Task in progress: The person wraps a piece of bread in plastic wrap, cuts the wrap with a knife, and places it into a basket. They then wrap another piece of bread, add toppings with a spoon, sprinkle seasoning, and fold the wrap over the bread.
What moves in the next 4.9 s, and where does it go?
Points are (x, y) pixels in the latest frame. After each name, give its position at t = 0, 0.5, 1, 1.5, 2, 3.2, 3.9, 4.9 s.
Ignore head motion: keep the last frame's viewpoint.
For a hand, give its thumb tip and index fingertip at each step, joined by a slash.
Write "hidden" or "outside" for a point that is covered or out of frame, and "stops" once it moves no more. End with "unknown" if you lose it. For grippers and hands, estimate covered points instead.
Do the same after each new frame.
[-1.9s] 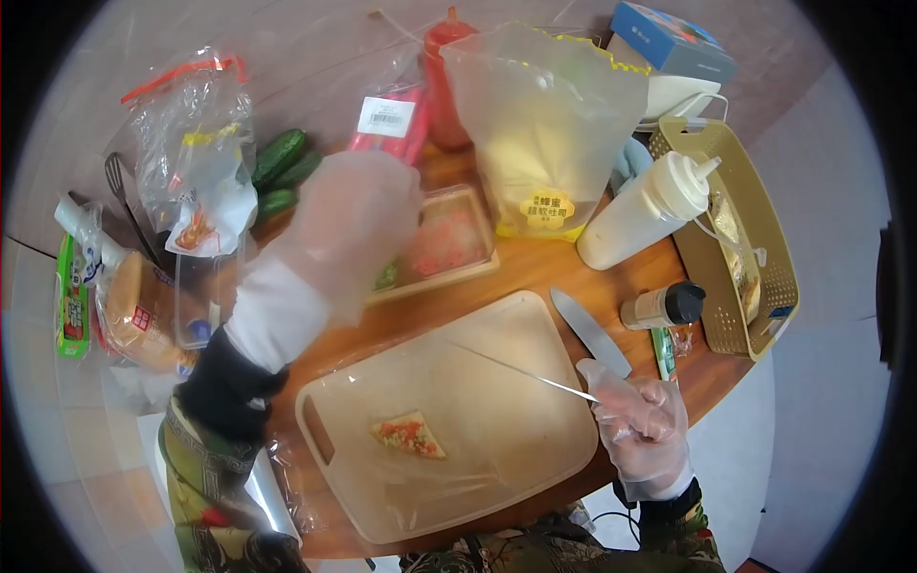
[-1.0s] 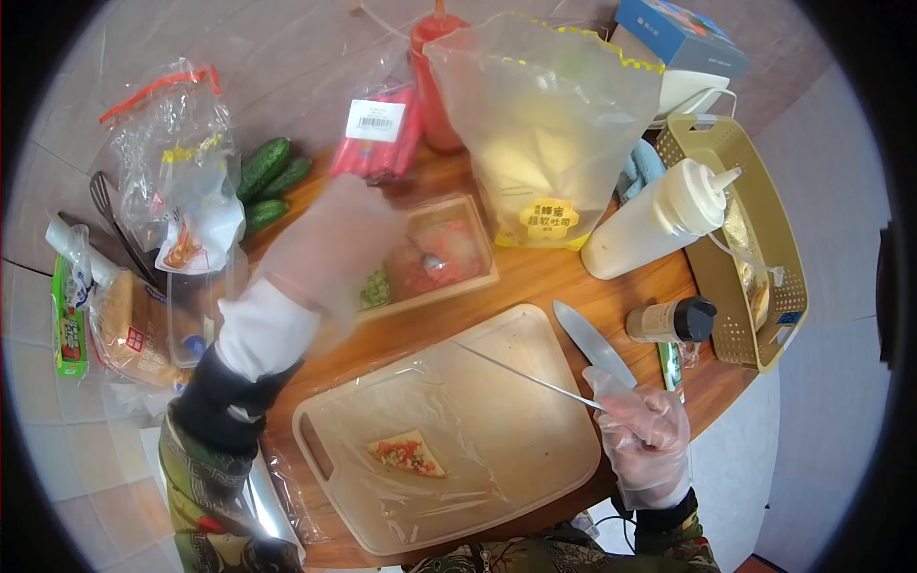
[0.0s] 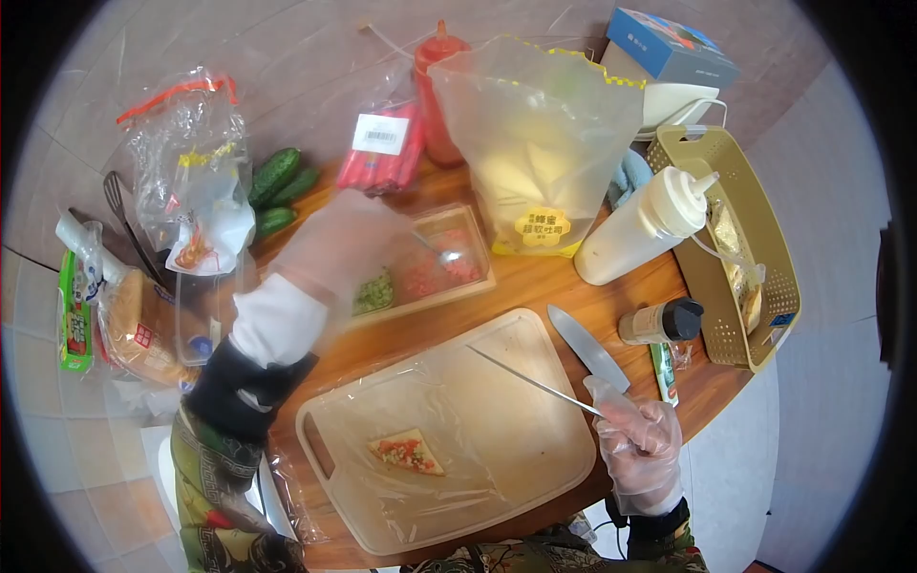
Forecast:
small metal spoon: (433, 246) (396, 278) (367, 426) (362, 428) (363, 428) (359, 430) stops
all-metal table knife: (553, 391) (557, 416) (515, 466) (508, 465) (502, 466) (493, 463) (492, 476) (491, 476)
left hand: (402, 251)/(396, 237) (349, 280)/(355, 281) (351, 431)/(337, 417) (348, 413)/(335, 427) (350, 415)/(337, 432) (349, 418)/(331, 436) (342, 413)/(327, 431) (342, 414)/(328, 429)
right hand: (605, 426)/(598, 403) (604, 452)/(595, 432) (576, 495)/(563, 480) (555, 493)/(547, 477) (550, 490)/(540, 479) (547, 493)/(533, 479) (549, 500)/(521, 489) (551, 503)/(521, 489)

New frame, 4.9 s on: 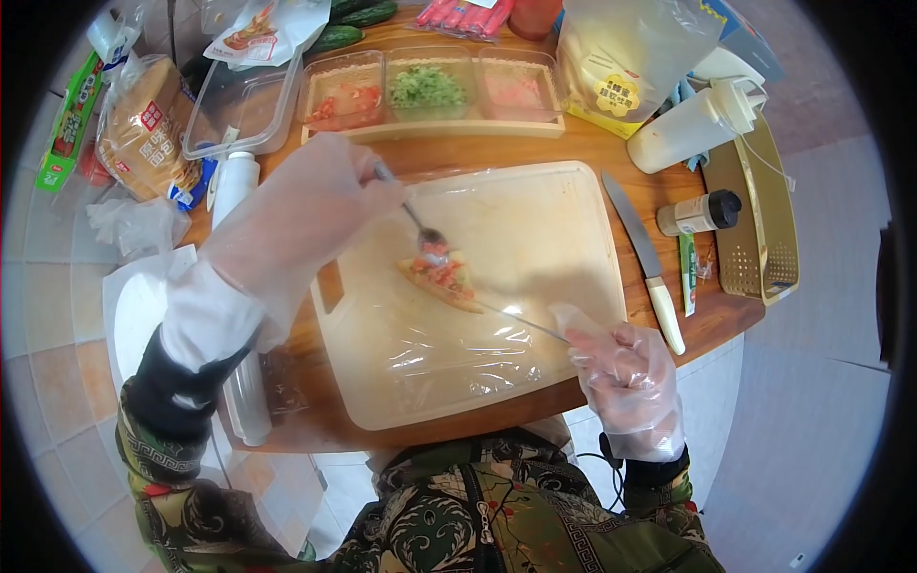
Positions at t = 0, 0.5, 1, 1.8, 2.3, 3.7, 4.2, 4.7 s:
small metal spoon: (410, 213) (419, 210) (431, 210) (433, 207) (437, 211) (423, 207) (414, 207) (410, 206)
all-metal table knife: (534, 325) (541, 297) (543, 292) (543, 295) (538, 299) (528, 300) (525, 292) (523, 290)
left hand: (400, 192)/(372, 213) (406, 190)/(374, 205) (423, 189)/(393, 197) (425, 185)/(400, 201) (428, 195)/(405, 206) (410, 185)/(382, 199) (400, 188)/(375, 203) (398, 188)/(374, 201)
right hand: (591, 371)/(574, 338) (607, 354)/(595, 329) (600, 352)/(590, 320) (601, 356)/(591, 329) (595, 354)/(583, 325) (590, 353)/(577, 324) (597, 352)/(576, 317) (598, 349)/(576, 315)

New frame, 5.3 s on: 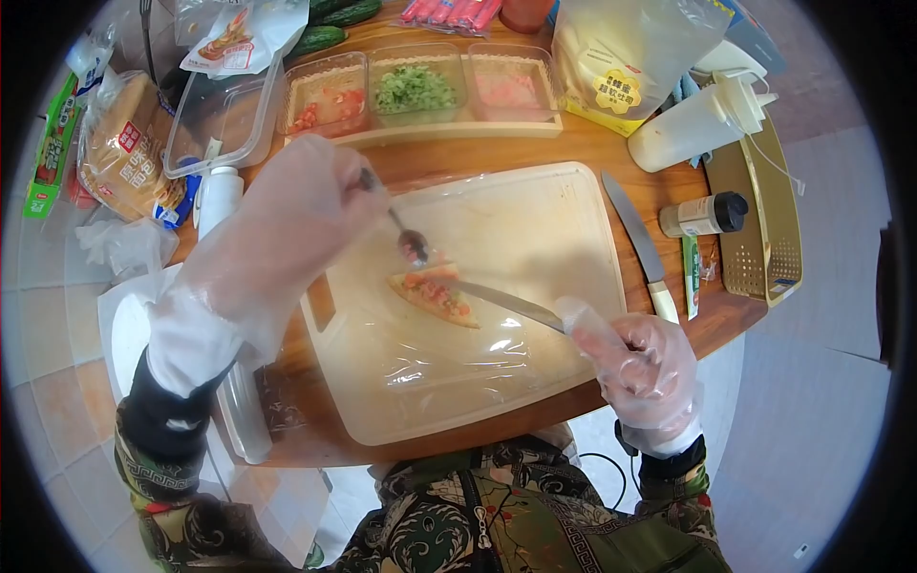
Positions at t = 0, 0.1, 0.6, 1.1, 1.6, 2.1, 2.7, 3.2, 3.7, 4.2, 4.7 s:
small metal spoon: (396, 219) (396, 218) (395, 220) (402, 225) (408, 238) (411, 233) (402, 218) (423, 212) stops
all-metal table knife: (524, 307) (525, 307) (520, 312) (524, 313) (524, 309) (530, 317) (539, 329) (536, 330) (526, 331) (541, 307) (544, 295)
left hand: (381, 200)/(357, 219) (381, 198)/(357, 217) (377, 199)/(357, 216) (384, 202)/(353, 224) (394, 220)/(361, 237) (397, 211)/(369, 231) (386, 201)/(366, 217) (405, 190)/(385, 201) (399, 190)/(382, 200) (404, 188)/(385, 206) (407, 195)/(387, 210)
right hand: (586, 327)/(615, 363) (582, 332)/(617, 364) (580, 339)/(603, 368) (595, 347)/(582, 343) (593, 346)/(580, 346) (593, 352)/(590, 356) (607, 368)/(587, 351) (601, 361)/(581, 350) (598, 365)/(581, 353) (607, 353)/(594, 332) (605, 336)/(598, 317)

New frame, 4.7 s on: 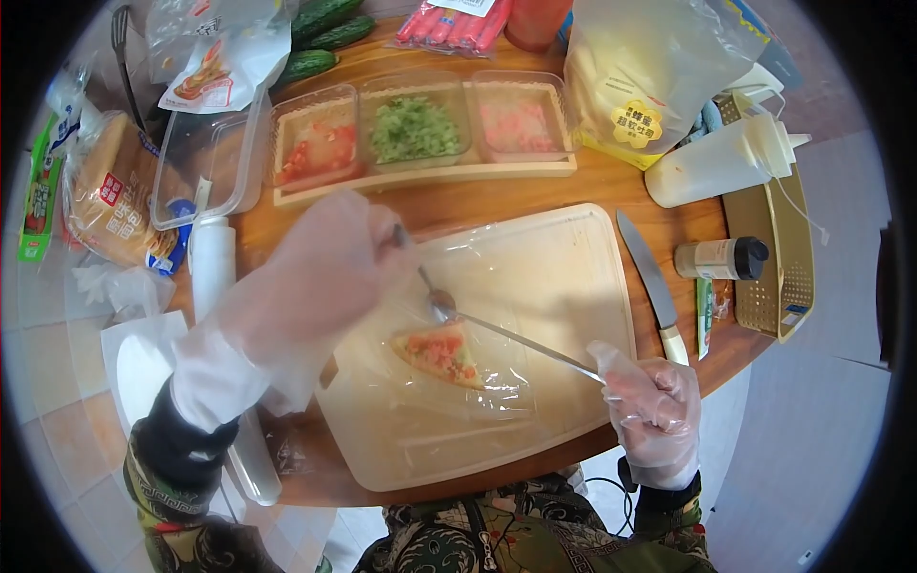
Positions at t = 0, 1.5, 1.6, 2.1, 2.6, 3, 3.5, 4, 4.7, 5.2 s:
small metal spoon: (427, 281) (412, 278) (412, 284) (414, 322) (414, 318) (395, 327) (420, 361) (416, 356) (420, 385) (438, 402)
all-metal table knife: (552, 354) (546, 360) (548, 364) (546, 384) (551, 394) (550, 391) (550, 396) (548, 398) (559, 396) (558, 414)
left hand: (406, 260)/(385, 274) (393, 257)/(375, 275) (390, 257)/(372, 276) (397, 295)/(356, 308) (390, 296)/(366, 314) (363, 315)/(340, 329) (396, 371)/(375, 350) (393, 352)/(365, 348) (372, 425)/(375, 410) (352, 446)/(386, 445)
right hand: (613, 394)/(607, 381) (610, 402)/(605, 392) (611, 407)/(604, 396) (621, 428)/(597, 410) (617, 429)/(597, 415) (603, 431)/(602, 411) (599, 436)/(601, 415) (601, 442)/(601, 419) (617, 437)/(618, 414) (617, 445)/(614, 415)

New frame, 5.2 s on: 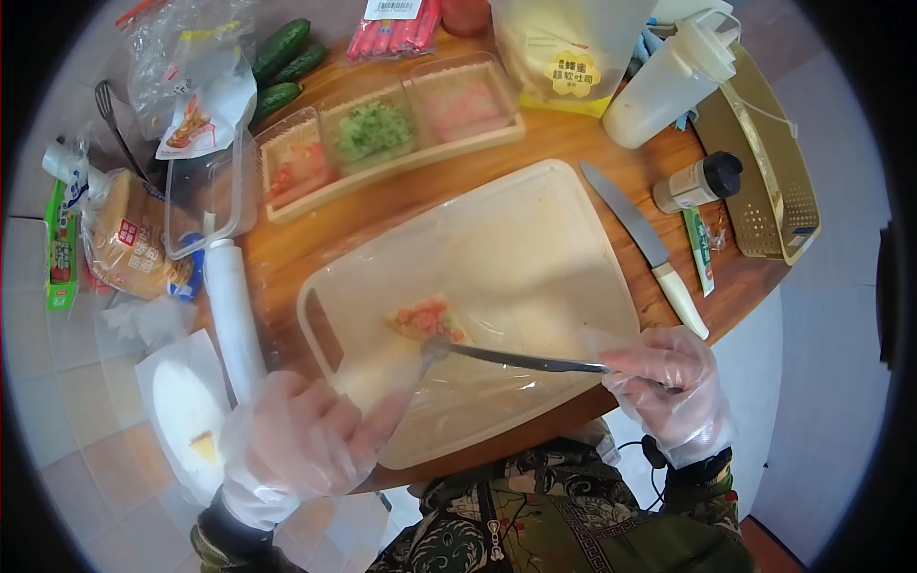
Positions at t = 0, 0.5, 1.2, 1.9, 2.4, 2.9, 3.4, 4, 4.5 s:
small metal spoon: (427, 364) (423, 357) (415, 361) (374, 351) (357, 340) (371, 333) (377, 327) (384, 327) (390, 347)
all-metal table knife: (549, 364) (536, 347) (540, 347) (535, 351) (532, 342) (529, 339) stops
left hand: (354, 415)/(380, 407) (334, 421)/(382, 399) (337, 412)/(369, 406) (337, 378)/(340, 365) (328, 341)/(325, 358) (340, 339)/(348, 332) (349, 332)/(352, 330) (355, 338)/(353, 329) (367, 361)/(323, 392)
right hand: (618, 390)/(605, 356) (614, 375)/(593, 345) (609, 375)/(594, 346) (595, 379)/(582, 358) (595, 372)/(583, 347) (592, 374)/(584, 348) (588, 371)/(581, 343) stops

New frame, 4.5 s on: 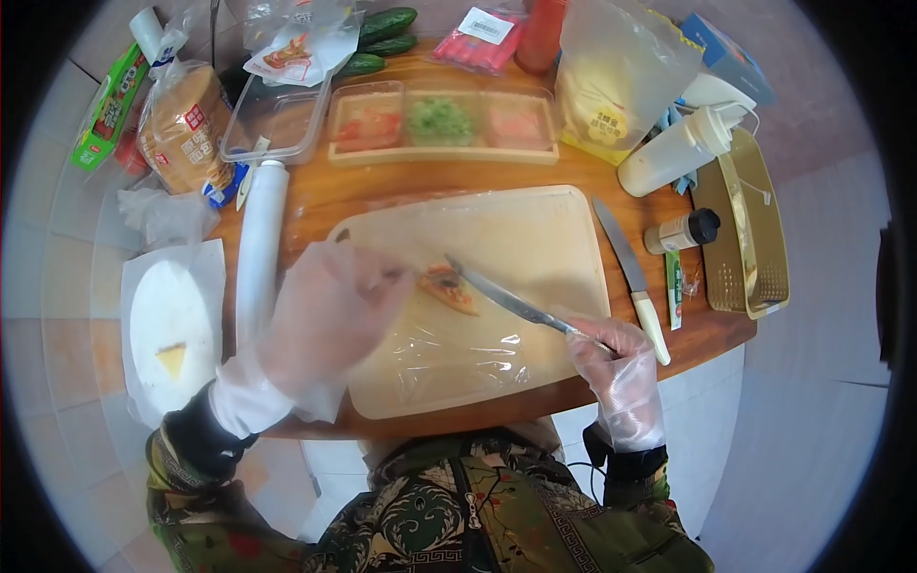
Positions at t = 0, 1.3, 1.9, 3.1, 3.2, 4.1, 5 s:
small metal spoon: (427, 276) (422, 264) (419, 261) (424, 258) (424, 250) (424, 204) (445, 116)
all-metal table knife: (526, 311) (530, 315) (533, 315) (573, 285) (594, 261) (583, 248) (573, 213)
left hand: (400, 286)/(355, 299) (400, 257)/(388, 259) (387, 261)/(380, 257) (367, 277)/(380, 261) (367, 264)/(378, 252) (384, 196)/(388, 224) (430, 96)/(427, 85)
right hand: (576, 344)/(569, 327) (578, 355)/(576, 329) (586, 357)/(581, 332) (614, 328)/(610, 307) (624, 314)/(620, 289) (600, 294)/(605, 268) (570, 255)/(554, 236)

